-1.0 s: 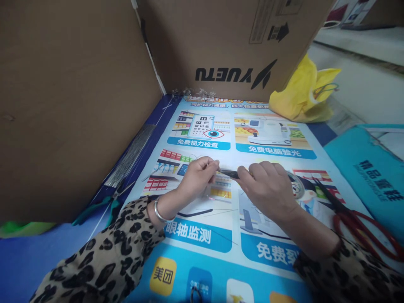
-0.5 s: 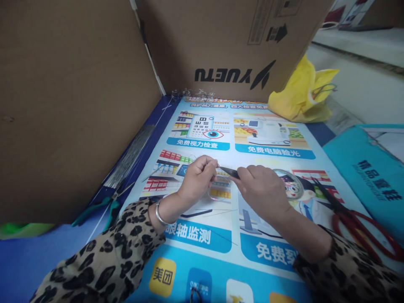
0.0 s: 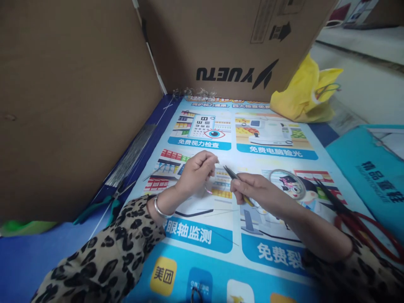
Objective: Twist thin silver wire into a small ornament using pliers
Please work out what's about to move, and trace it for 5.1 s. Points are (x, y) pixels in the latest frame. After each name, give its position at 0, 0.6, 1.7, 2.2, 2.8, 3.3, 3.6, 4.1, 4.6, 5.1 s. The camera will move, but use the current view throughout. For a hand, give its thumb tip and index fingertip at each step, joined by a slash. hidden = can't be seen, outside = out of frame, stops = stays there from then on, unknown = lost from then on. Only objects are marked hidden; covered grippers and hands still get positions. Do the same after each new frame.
yellow-handled needle-nose pliers: (236, 179) (235, 182) (233, 183) (233, 183) (231, 183) (229, 183) (228, 187) (237, 178) stops
thin silver wire piece: (217, 167) (220, 168) (220, 169) (220, 168) (219, 167) (219, 168) (216, 168) (219, 173) stops
left hand: (216, 157)/(216, 164) (219, 164)/(220, 170) (221, 165)/(220, 171) (221, 165)/(221, 170) (219, 164)/(218, 171) (219, 165)/(217, 171) (217, 160)/(214, 168) (221, 165)/(214, 172) (222, 168)/(215, 175) (222, 168)/(216, 176)
right hand: (232, 181)/(236, 195) (232, 184)/(235, 198) (228, 184)/(234, 199) (229, 184)/(235, 199) (228, 183)/(231, 198) (227, 183)/(230, 199) (225, 188)/(234, 204) (237, 182)/(246, 183) stops

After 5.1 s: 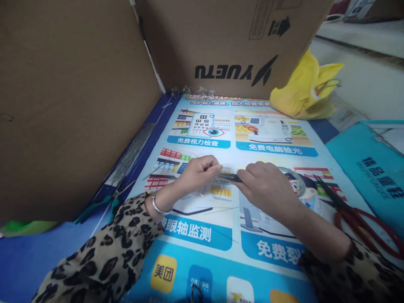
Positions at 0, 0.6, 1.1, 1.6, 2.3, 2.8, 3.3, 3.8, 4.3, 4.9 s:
yellow-handled needle-nose pliers: (235, 178) (235, 179) (233, 183) (233, 184) (235, 183) (238, 180) (242, 181) (236, 187) stops
left hand: (221, 166)/(215, 174) (221, 168)/(215, 175) (223, 175)/(217, 182) (225, 176)/(217, 184) (226, 174)/(219, 181) (222, 164)/(216, 172) (220, 161)/(220, 168) (222, 165)/(222, 169) (222, 165)/(222, 169) (223, 168)/(218, 175)
right hand: (236, 181)/(244, 181) (236, 182)/(244, 182) (239, 185)/(243, 185) (242, 182)/(243, 186) (245, 177)/(246, 182) (245, 175)/(248, 180) (232, 185)/(231, 193) (227, 193)/(236, 210) (227, 191)/(239, 208) (229, 195)/(237, 201)

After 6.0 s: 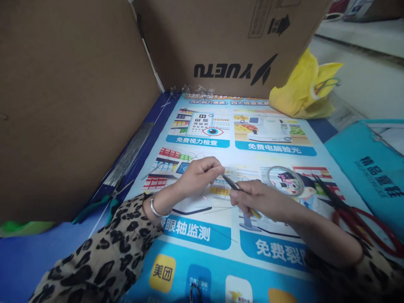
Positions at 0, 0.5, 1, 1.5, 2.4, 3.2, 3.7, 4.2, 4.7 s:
yellow-handled needle-nose pliers: (235, 187) (234, 188) (233, 191) (230, 203) (236, 183) (238, 185) (236, 186) stops
thin silver wire piece: (222, 173) (222, 175) (221, 177) (216, 171) (220, 181) (223, 185) (221, 186) stops
left hand: (223, 168)/(218, 176) (225, 169)/(221, 179) (225, 171)/(219, 181) (221, 164)/(215, 172) (224, 174)/(218, 184) (228, 179)/(219, 189) stops
right hand: (229, 192)/(235, 205) (230, 194)/(236, 207) (227, 197)/(233, 208) (224, 208)/(235, 214) (246, 177)/(245, 178) (245, 179)/(240, 175) (243, 179)/(239, 175) (242, 181)/(238, 176) (240, 180)/(239, 179)

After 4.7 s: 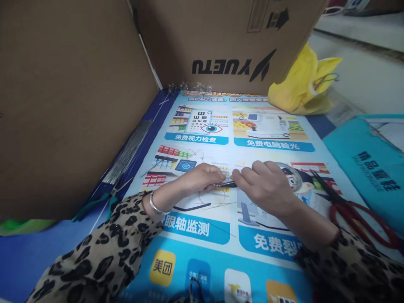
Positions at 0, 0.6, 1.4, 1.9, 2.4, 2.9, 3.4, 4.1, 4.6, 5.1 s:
yellow-handled needle-nose pliers: (233, 184) (231, 186) (232, 186) (234, 180) (233, 181) (238, 177) (239, 179) (236, 168) (240, 179) (236, 180)
thin silver wire piece: (219, 183) (217, 185) (219, 184) (219, 178) (218, 179) (220, 173) (222, 175) (219, 175) stops
left hand: (226, 176)/(218, 185) (223, 180)/(214, 187) (225, 179)/(218, 186) (226, 169)/(218, 178) (225, 171)/(218, 181) (224, 164)/(217, 174) (231, 178)/(228, 179) (227, 165)/(222, 171) (223, 164)/(219, 173) (224, 169)/(219, 177)
right hand: (239, 176)/(238, 175) (239, 178)/(238, 180) (240, 178)/(237, 177) (242, 173)/(243, 175) (241, 174)/(241, 175) (240, 174)/(240, 175) (229, 179)/(240, 187) (239, 175)/(234, 161) (250, 177)/(243, 171) (249, 177)/(238, 173)

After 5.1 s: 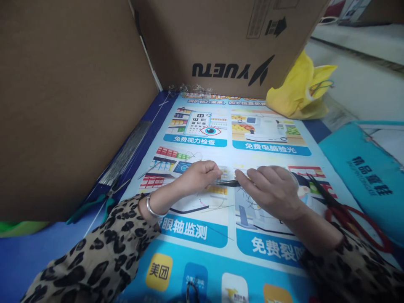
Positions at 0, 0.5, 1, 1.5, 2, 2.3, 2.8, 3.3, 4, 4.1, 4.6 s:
yellow-handled needle-nose pliers: (235, 183) (237, 181) (236, 180) (233, 183) (233, 185) (234, 186) (239, 182) (234, 187) (232, 189) stops
thin silver wire piece: (217, 181) (219, 180) (219, 180) (217, 182) (217, 183) (218, 184) (217, 179) (219, 186) (216, 188) stops
left hand: (222, 171)/(218, 180) (225, 174)/(219, 180) (224, 175)/(218, 179) (224, 177)/(214, 183) (223, 177)/(215, 183) (226, 178)/(218, 184) (221, 171)/(215, 178) (226, 179)/(216, 187) (224, 183)/(213, 190) (224, 183)/(215, 191) (226, 186)/(214, 191)
right hand: (247, 180)/(237, 176) (249, 179)/(237, 173) (248, 179)/(237, 173) (245, 181)/(234, 176) (242, 180)/(237, 176) (243, 181)/(239, 177) (248, 177)/(243, 173) (244, 181)/(238, 177) (243, 183)/(235, 179) (243, 183)/(235, 180) (242, 185)/(230, 185)

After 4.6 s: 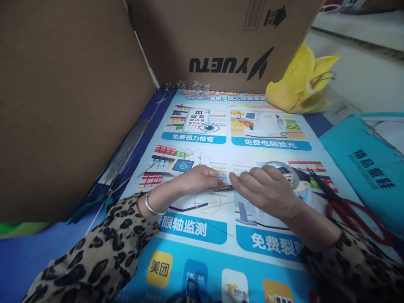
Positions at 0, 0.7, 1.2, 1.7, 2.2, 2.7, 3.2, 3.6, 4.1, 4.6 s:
yellow-handled needle-nose pliers: (229, 188) (229, 186) (230, 187) (227, 189) (230, 184) (233, 180) (235, 179) (234, 181) (231, 185) (229, 187)
thin silver wire piece: (215, 188) (216, 188) (216, 187) (216, 189) (216, 182) (216, 177) (217, 175) (218, 180) (217, 185) (217, 187)
left hand: (224, 183)/(212, 188) (224, 181)/(211, 187) (220, 180)/(209, 187) (219, 183)/(208, 190) (218, 176)/(208, 182) (219, 169)/(210, 178) (219, 165)/(206, 176) (220, 173)/(207, 180) (221, 178)/(207, 184) (219, 181)/(209, 187)
right hand: (241, 181)/(229, 182) (239, 180)/(236, 178) (239, 180)/(236, 177) (236, 182)/(236, 183) (241, 177)/(239, 177) (242, 175)/(242, 178) (245, 174)/(245, 175) (246, 175)/(240, 173) (243, 179)/(235, 180) (239, 180)/(234, 181)

